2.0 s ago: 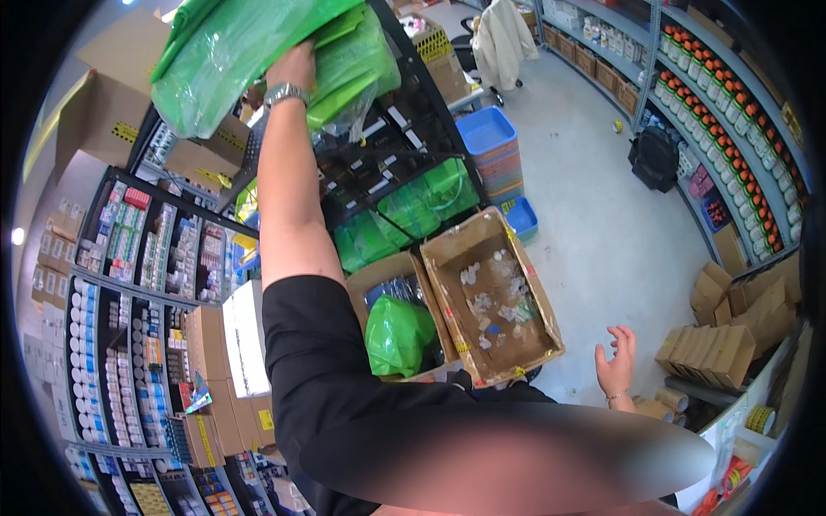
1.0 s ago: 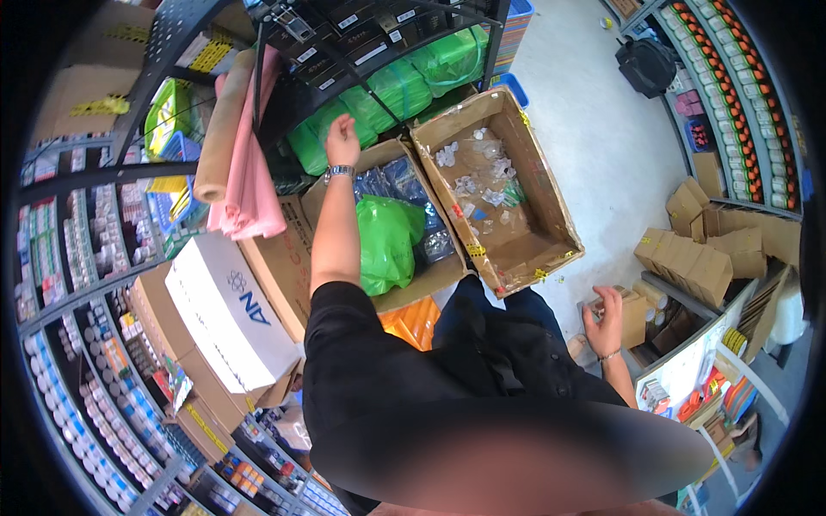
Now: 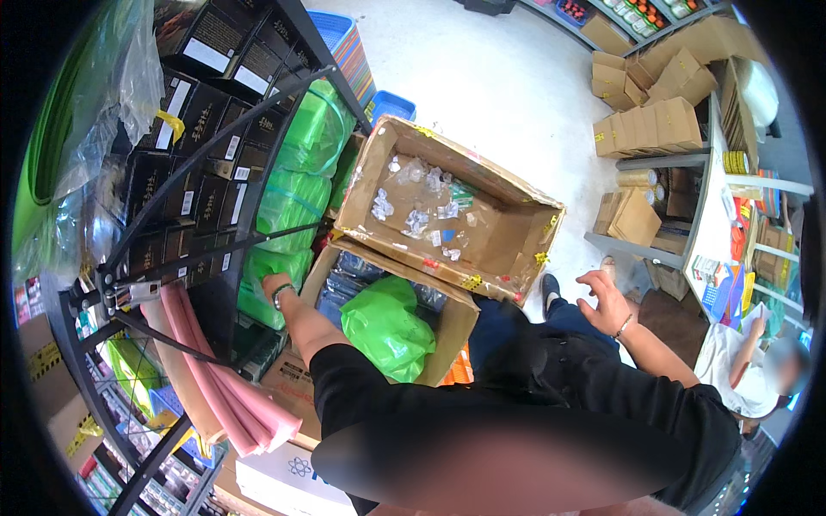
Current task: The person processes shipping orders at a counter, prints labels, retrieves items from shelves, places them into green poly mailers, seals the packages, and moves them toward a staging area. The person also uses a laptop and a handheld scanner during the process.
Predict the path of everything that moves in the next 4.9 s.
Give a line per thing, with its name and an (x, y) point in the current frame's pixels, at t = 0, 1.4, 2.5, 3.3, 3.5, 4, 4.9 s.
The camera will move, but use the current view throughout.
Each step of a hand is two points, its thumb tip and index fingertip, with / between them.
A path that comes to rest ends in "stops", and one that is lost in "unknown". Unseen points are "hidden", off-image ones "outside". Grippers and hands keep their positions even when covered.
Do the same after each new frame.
green plastic bag: (267, 290) (680, 263) (695, 210) (701, 210) (700, 212) (720, 216) (722, 192)
small white and orange box: hidden (709, 273) (709, 273) (700, 270) (705, 271) (714, 240) hidden
left hand: (274, 272)/(272, 277) (659, 241)/(655, 237) (691, 200)/(685, 203) (701, 199)/(693, 204) (703, 199)/(693, 206) (726, 187)/(714, 203) (742, 214)/(729, 213)
right hand: (583, 303)/(583, 281) (691, 243)/(686, 237) (693, 215)/(690, 233) (700, 269)/(710, 281) (708, 273)/(711, 282) (718, 252)/(714, 248) (695, 202)/(697, 198)

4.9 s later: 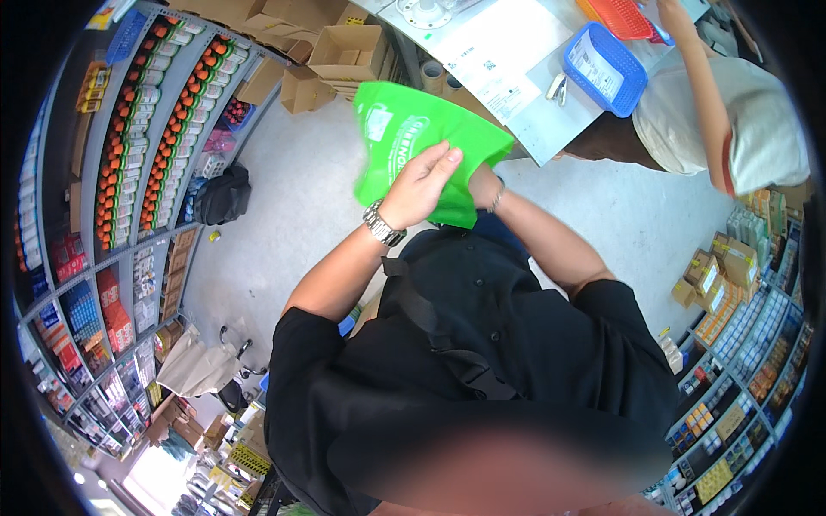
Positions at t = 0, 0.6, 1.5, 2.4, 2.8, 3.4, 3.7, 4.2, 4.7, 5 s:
green plastic bag: (419, 144) (437, 146) (502, 143) (540, 115) (538, 110) (553, 108) (571, 115) (570, 83) (553, 73) (552, 71)
small white and orange box: hidden hidden hidden hidden hidden hidden (565, 103) (541, 60) (550, 72) (555, 80)
left hand: (451, 153)/(454, 146) (321, 148)/(393, 126) (431, 174)/(476, 150) (530, 116)/(542, 104) (512, 101)/(523, 96) (534, 80)/(536, 77) (547, 76)/(549, 72) (530, 23)/(529, 21) (492, 12)/(494, 11) (487, 23)/(491, 17)
right hand: (435, 179)/(434, 152) (449, 181)/(441, 147) (563, 146)/(554, 133) (576, 113)/(568, 104) (581, 116)/(582, 91) (594, 94)/(600, 79) (605, 131)/(614, 115) (602, 154)/(608, 130) (650, 128)/(654, 111) (563, 103)/(614, 92)

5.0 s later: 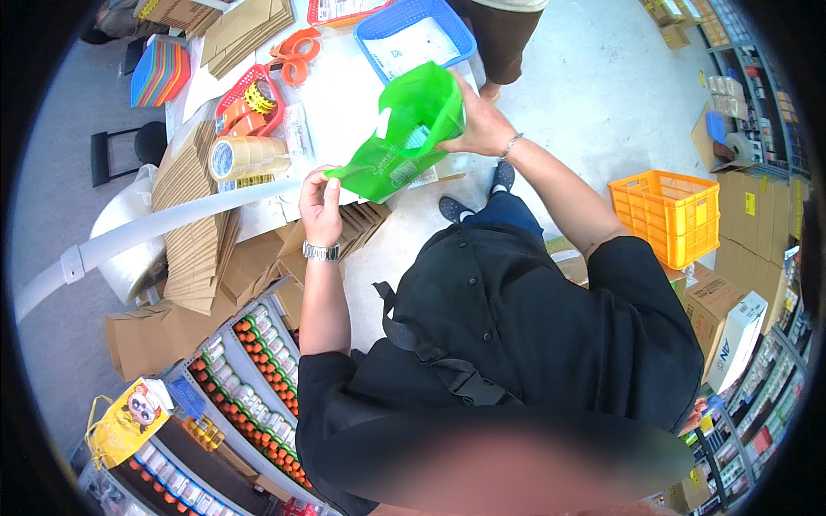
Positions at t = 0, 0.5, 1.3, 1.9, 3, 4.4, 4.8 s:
green plastic bag: (407, 135) (394, 128) (390, 145) (384, 145) (380, 151) (378, 158) (377, 164)
left hand: (334, 180)/(329, 172) (433, 128)/(414, 129) (374, 103)/(386, 94) (398, 81)/(377, 75) (389, 105)/(369, 92) (400, 115)/(380, 107) (398, 115)/(379, 106)
right hand: (445, 132)/(452, 72) (448, 137)/(441, 111) (445, 124)/(440, 114) (418, 120)/(420, 101) (410, 117)/(413, 112) (410, 133)/(407, 125) (417, 138)/(418, 131)

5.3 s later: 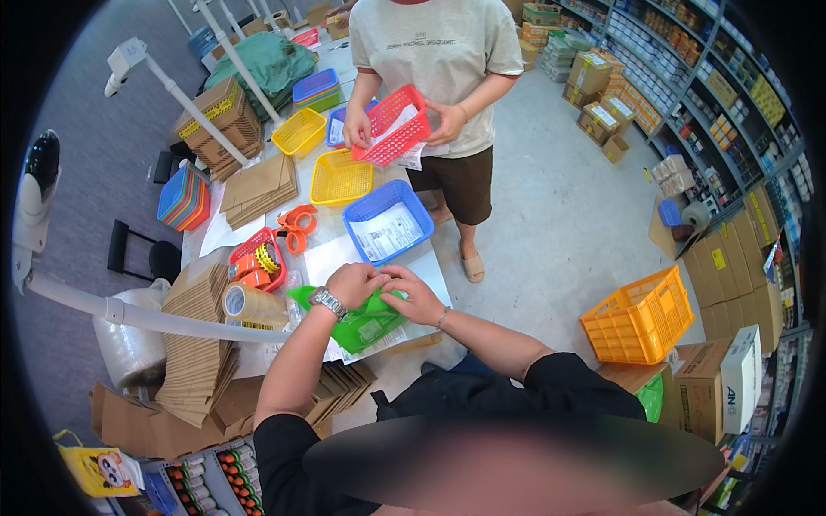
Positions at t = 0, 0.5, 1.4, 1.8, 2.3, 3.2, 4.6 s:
green plastic bag: (364, 320) (364, 320) (367, 313) (372, 310) (376, 305) (387, 337) (380, 309)
printed shipping label: (385, 341) (385, 341) (385, 341) (385, 341) (385, 341) (385, 341) (463, 324)
left hand: (386, 278)/(373, 282) (380, 290)/(373, 286) (342, 325)/(332, 297) (345, 311)/(334, 295) (338, 289)/(330, 280) (352, 372)/(348, 366) (323, 328)/(320, 329)
right hand: (387, 296)/(386, 290) (386, 294)/(384, 288) (406, 303)/(406, 300) (417, 301)/(417, 298) (420, 292)/(420, 288) (416, 288)/(411, 271) (490, 314)/(490, 309)

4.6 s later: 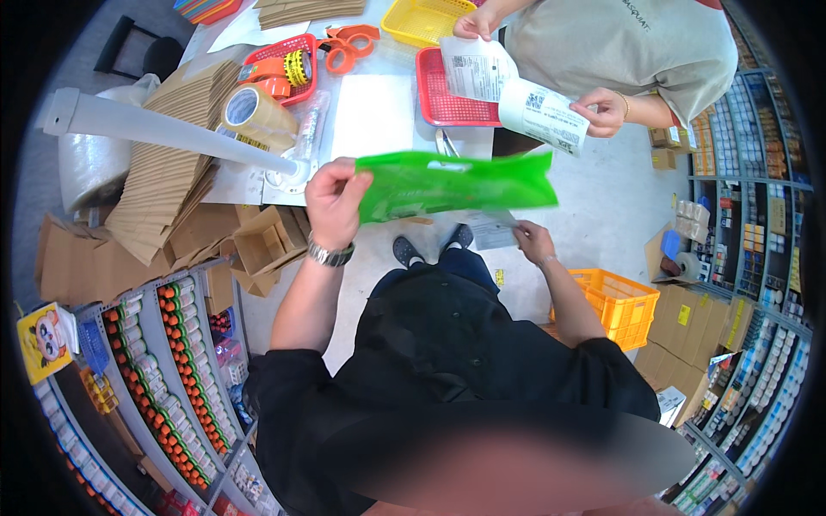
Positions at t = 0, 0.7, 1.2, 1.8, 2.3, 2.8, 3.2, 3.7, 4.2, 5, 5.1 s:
green plastic bag: (452, 184) (479, 154) (470, 153) (443, 173) (421, 174) (402, 154) (406, 160) (428, 171) (426, 168) (425, 177) (424, 175)
printed shipping label: (490, 230) (414, 192) (408, 190) (409, 191) (346, 217) (345, 178) (356, 180) (367, 198) (350, 207) (352, 218) (351, 214)
small cream stapler: (445, 142) (445, 142) (445, 142) (445, 142) (484, 183) (392, 153) (446, 112) (396, 103) (374, 104) (366, 118) (366, 114)
left hand: (365, 178)/(360, 178) (369, 172)/(367, 163) (372, 167)/(363, 156) (353, 205)/(336, 197) (344, 195)/(328, 190) (326, 140)/(311, 138) (336, 136)/(321, 135) (357, 141)/(342, 139) (354, 143)/(338, 145) (356, 152)/(341, 137) (356, 152)/(341, 135)
right hand: (512, 232)/(513, 225) (456, 214)/(450, 216) (455, 210)/(449, 212) (464, 155)/(468, 145) (484, 187)/(477, 182) (384, 174)/(384, 152) (442, 124)/(431, 105) (386, 129)/(382, 104) (369, 130)/(362, 107) (361, 140)/(360, 118) (359, 142)/(358, 119)

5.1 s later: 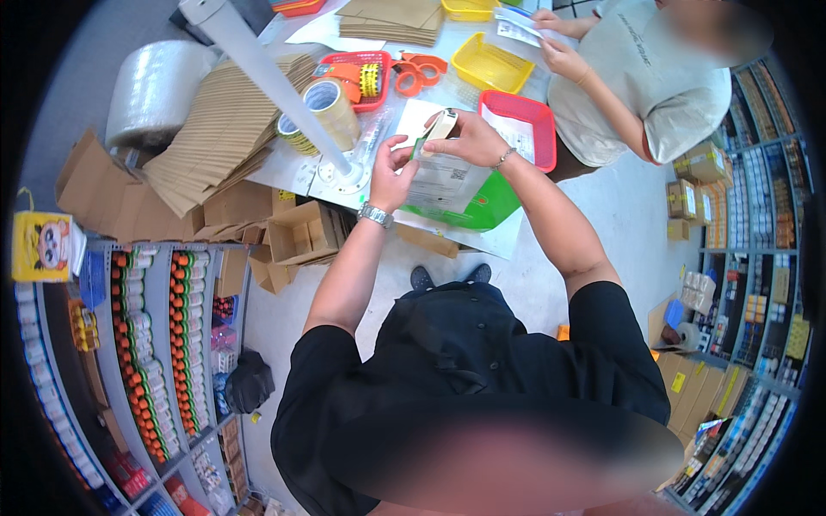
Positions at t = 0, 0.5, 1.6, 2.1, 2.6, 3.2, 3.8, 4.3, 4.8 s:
green plastic bag: (472, 193) (474, 189) (470, 187) (467, 193) (468, 193) (387, 248) (292, 370) (249, 401) (259, 450)
printed shipping label: (447, 181) (426, 158) (442, 180) (439, 182) (440, 182) (371, 281) (290, 384) (256, 410) (270, 454)
small cream stapler: (439, 126) (546, 145) (537, 174) (473, 152) (475, 150) (429, 174) hidden hidden hidden
left hand: (418, 160)/(407, 142) (505, 185)/(509, 145) (457, 152)/(455, 142) (443, 155)/(438, 151) (430, 154)/(424, 146) (345, 293)/(337, 290) (284, 395)/(282, 395) (254, 415)/(257, 415) (278, 464)/(284, 467)
right hand: (429, 148)/(429, 130) (531, 161)/(535, 138) (524, 187)/(529, 171) (464, 167)/(466, 140) (465, 164)/(468, 144) (421, 177)/(414, 166) (315, 134)/(317, 137) (323, 167)/(321, 153) (206, 311)/(196, 303)

